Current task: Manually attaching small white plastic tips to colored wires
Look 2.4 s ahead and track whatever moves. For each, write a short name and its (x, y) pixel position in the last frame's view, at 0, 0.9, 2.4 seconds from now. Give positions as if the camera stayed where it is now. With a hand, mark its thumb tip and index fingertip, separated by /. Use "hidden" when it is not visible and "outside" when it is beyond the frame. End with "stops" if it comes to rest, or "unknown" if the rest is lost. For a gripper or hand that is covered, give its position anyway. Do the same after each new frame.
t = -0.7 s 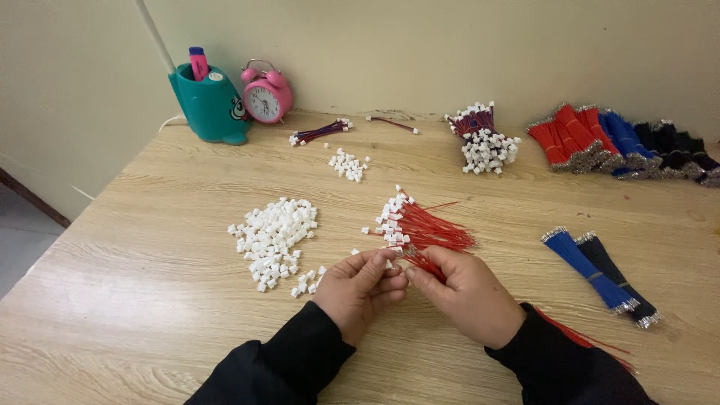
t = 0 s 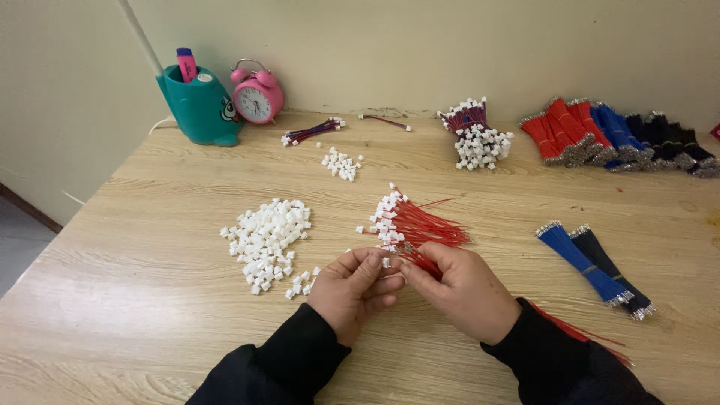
bunch of red wires: (424, 263) (454, 233) (436, 253)
left hand: (378, 257)/(384, 255) (373, 236)/(375, 231) (377, 257)/(381, 244)
right hand: (403, 268)/(429, 284) (445, 216)/(441, 226) (411, 258)/(407, 261)

